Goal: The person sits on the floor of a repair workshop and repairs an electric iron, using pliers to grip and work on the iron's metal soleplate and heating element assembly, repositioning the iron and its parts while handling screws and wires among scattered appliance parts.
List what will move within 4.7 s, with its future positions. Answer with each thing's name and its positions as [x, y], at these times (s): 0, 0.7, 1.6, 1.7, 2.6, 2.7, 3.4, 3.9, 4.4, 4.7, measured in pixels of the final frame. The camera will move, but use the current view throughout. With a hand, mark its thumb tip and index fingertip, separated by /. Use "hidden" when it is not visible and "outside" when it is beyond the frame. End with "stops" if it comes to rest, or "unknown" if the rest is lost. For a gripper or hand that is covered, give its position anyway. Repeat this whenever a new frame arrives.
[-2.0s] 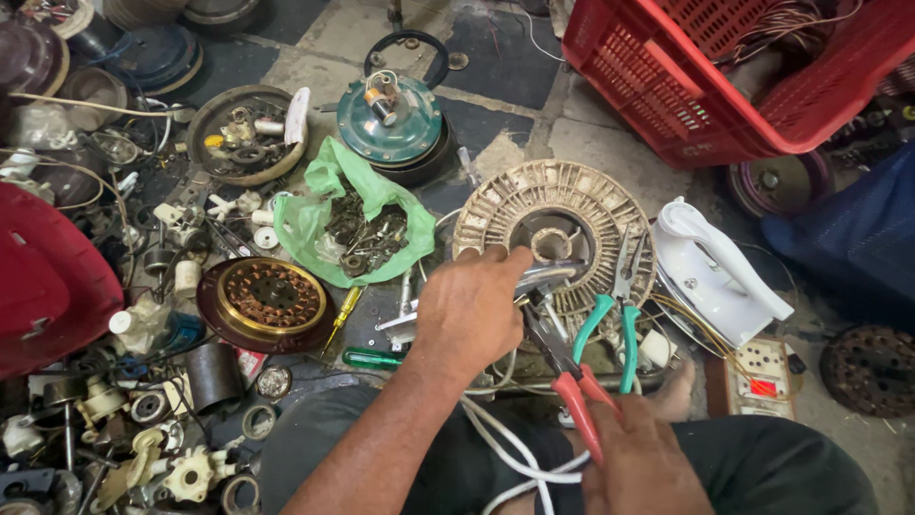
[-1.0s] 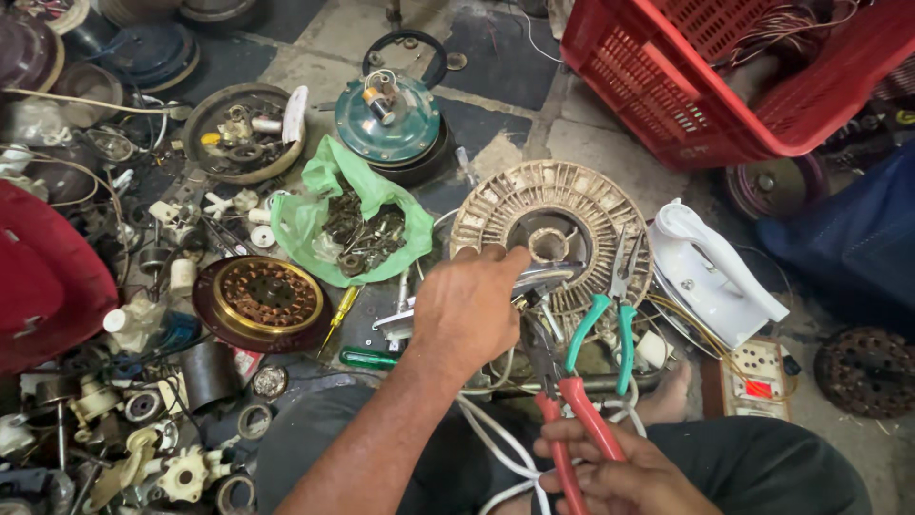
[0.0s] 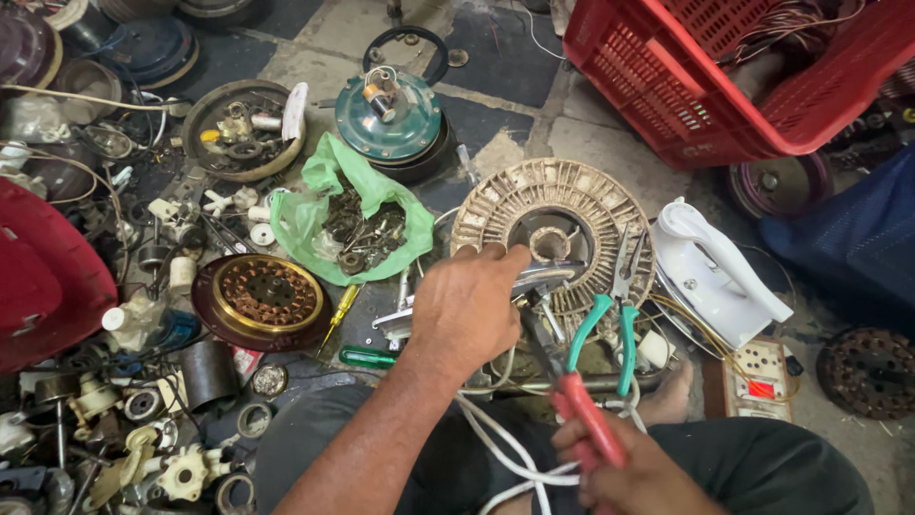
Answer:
red-handled pliers: [572, 398] [570, 405] [572, 405] [572, 403] [572, 497] [555, 474] stops
iron soleplate assembly with white cord: [483, 299] [484, 296] [482, 295] [483, 295] [483, 296] [481, 294] [481, 284] [476, 288] [491, 326] [498, 340]
left hand: [505, 306]/[512, 272] [505, 305]/[511, 271] [505, 307]/[512, 270] [504, 305]/[513, 269] [507, 301]/[510, 261] [505, 300]/[506, 260] [494, 276]/[506, 235] [497, 268]/[494, 225] [501, 296]/[491, 279] [506, 310]/[507, 292]
right hand: [587, 474]/[562, 425] [601, 483]/[559, 433] [601, 483]/[565, 425] [603, 477]/[558, 424] [606, 490]/[606, 445] [591, 453]/[598, 418] [526, 298]/[528, 275] [522, 274]/[517, 259] [563, 308]/[562, 277] [641, 440]/[642, 406]

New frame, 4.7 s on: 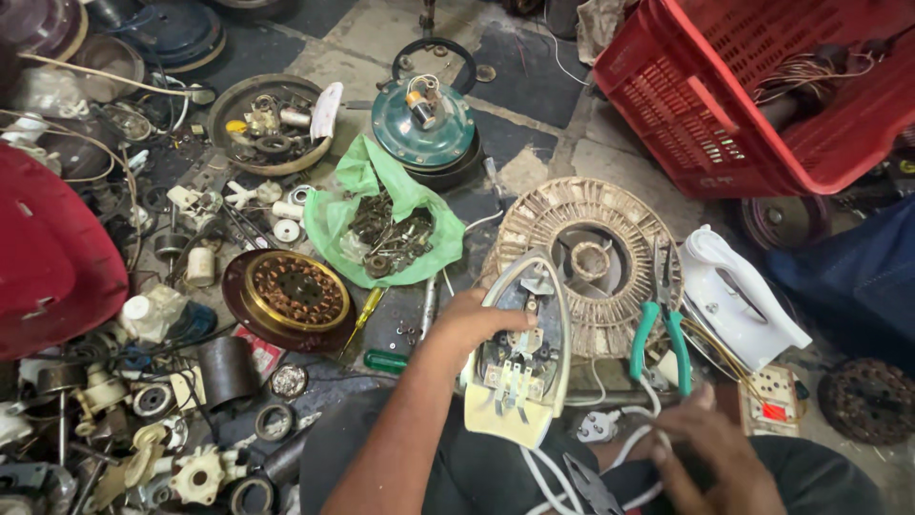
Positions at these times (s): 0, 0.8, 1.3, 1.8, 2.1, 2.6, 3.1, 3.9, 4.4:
red-handled pliers: [593, 491] [613, 504] [647, 504] [698, 486] [693, 452] [705, 433] [713, 432] [715, 422] [713, 430]
iron soleplate assembly with white cord: [518, 352] [528, 354] [531, 355] [551, 350] [560, 354] [573, 352] stops
left hand: [528, 322]/[526, 305] [536, 323]/[539, 299] [552, 337]/[544, 309] [567, 339]/[550, 310] [582, 348]/[555, 312] [595, 358]/[571, 311] [601, 360]/[576, 312] stops
right hand: [653, 457]/[656, 423] [740, 354]/[718, 337] [713, 345]/[691, 323] outside outside/[699, 483] [749, 509]/[708, 466] [786, 512]/[734, 439] outside/[766, 475] [773, 502]/[743, 473]

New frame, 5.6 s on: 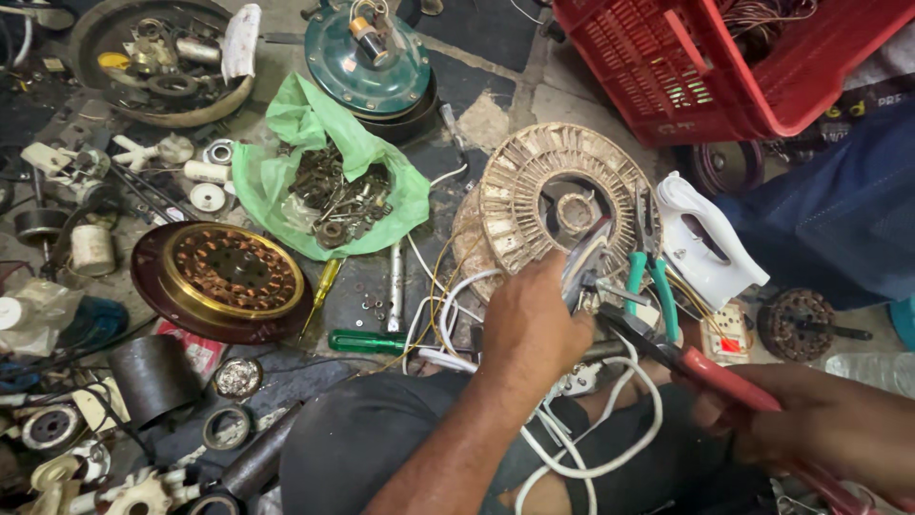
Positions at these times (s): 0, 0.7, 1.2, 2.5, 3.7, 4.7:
red-handled pliers: [708, 378] [707, 383] [701, 372] [613, 467] [628, 470] [704, 388]
left hand: [586, 313]/[558, 253] [587, 315]/[559, 260] [584, 319]/[558, 273] [564, 314]/[547, 274] [570, 316]/[552, 274] [577, 319]/[564, 267]
right hand: [751, 451]/[724, 421] [752, 445]/[718, 416] [736, 425]/[717, 379] [584, 321]/[591, 302] [649, 484]/[628, 450] [746, 446]/[702, 417]

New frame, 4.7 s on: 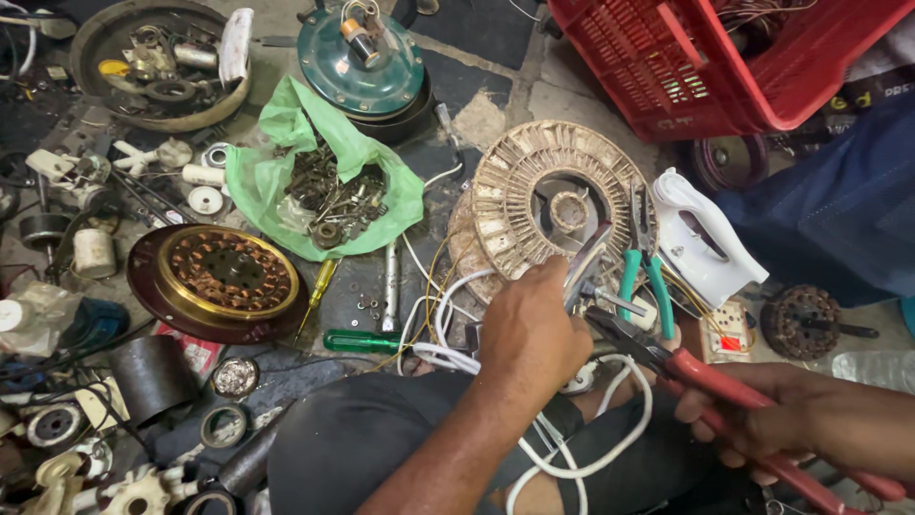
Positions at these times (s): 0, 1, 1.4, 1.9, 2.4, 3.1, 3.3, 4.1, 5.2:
red-handled pliers: [701, 386] [705, 370] [709, 381] [709, 375] [698, 373] [705, 379] [700, 377] [716, 384] [608, 463]
right hand: [744, 445]/[700, 416] [763, 441]/[719, 398] [771, 446]/[715, 416] [766, 440]/[713, 398] [748, 431]/[699, 371] [756, 442]/[718, 404] [757, 444]/[707, 374] [750, 446]/[716, 375] [585, 320]/[591, 302]

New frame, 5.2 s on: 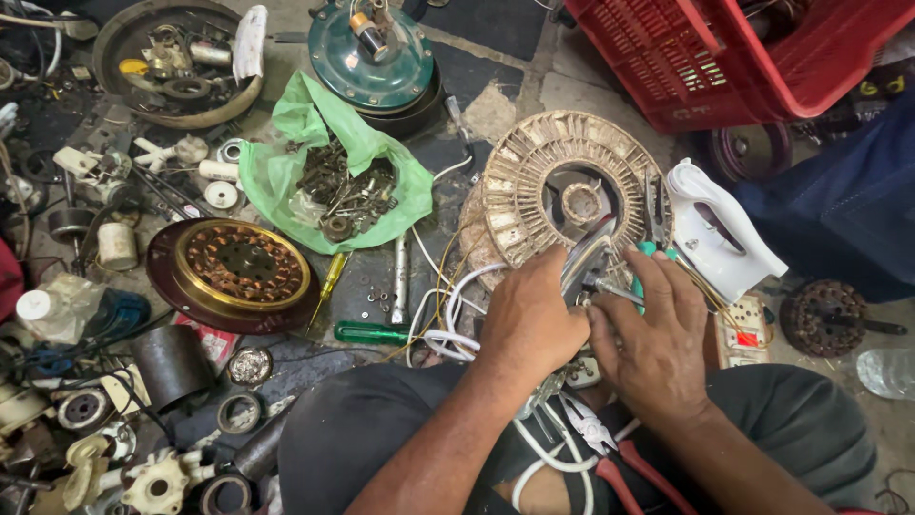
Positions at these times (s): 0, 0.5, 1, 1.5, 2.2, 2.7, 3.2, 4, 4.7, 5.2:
red-handled pliers: [615, 458] [615, 458] [615, 458] [615, 458] [662, 442] [685, 416] [711, 381] [720, 374] [714, 357] [713, 371]
right hand: [595, 314]/[601, 296] [593, 314]/[598, 298] [591, 312]/[595, 294] [622, 332]/[609, 304] [725, 511]/[678, 461] [723, 502]/[679, 452] [781, 453]/[703, 398] [792, 442]/[724, 391] [785, 435]/[732, 384] [793, 433]/[704, 396]

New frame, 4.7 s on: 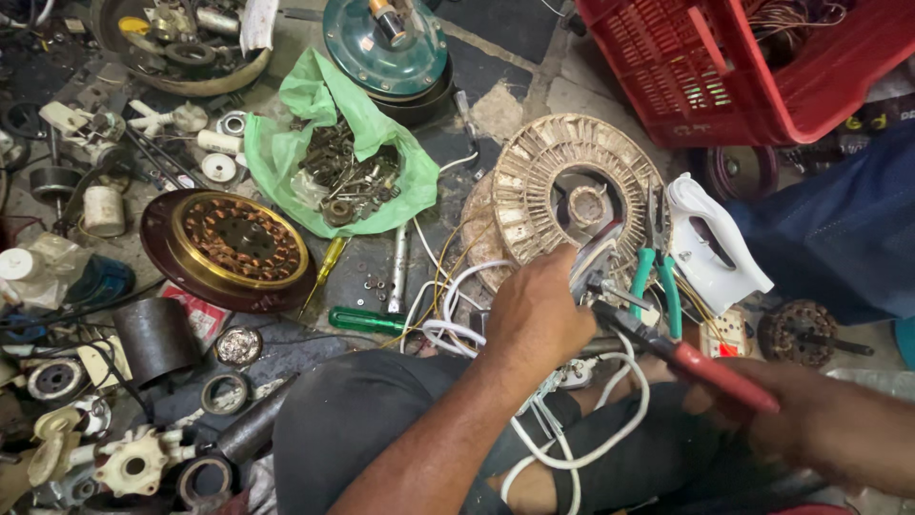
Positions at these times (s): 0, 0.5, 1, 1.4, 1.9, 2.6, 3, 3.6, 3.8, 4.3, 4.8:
red-handled pliers: [698, 366] [701, 377] [699, 373] [697, 373] [706, 391] [701, 376] [702, 378] [711, 390] [698, 384] [710, 386] [602, 471]
right hand: [758, 444]/[710, 393] [771, 441]/[686, 403] [771, 422]/[694, 407] [767, 425]/[715, 402] [780, 460]/[710, 421] [758, 438]/[710, 417] [771, 441]/[718, 419] [777, 460]/[705, 410] [756, 453]/[690, 409] [774, 471]/[723, 418] [636, 444]/[635, 419]

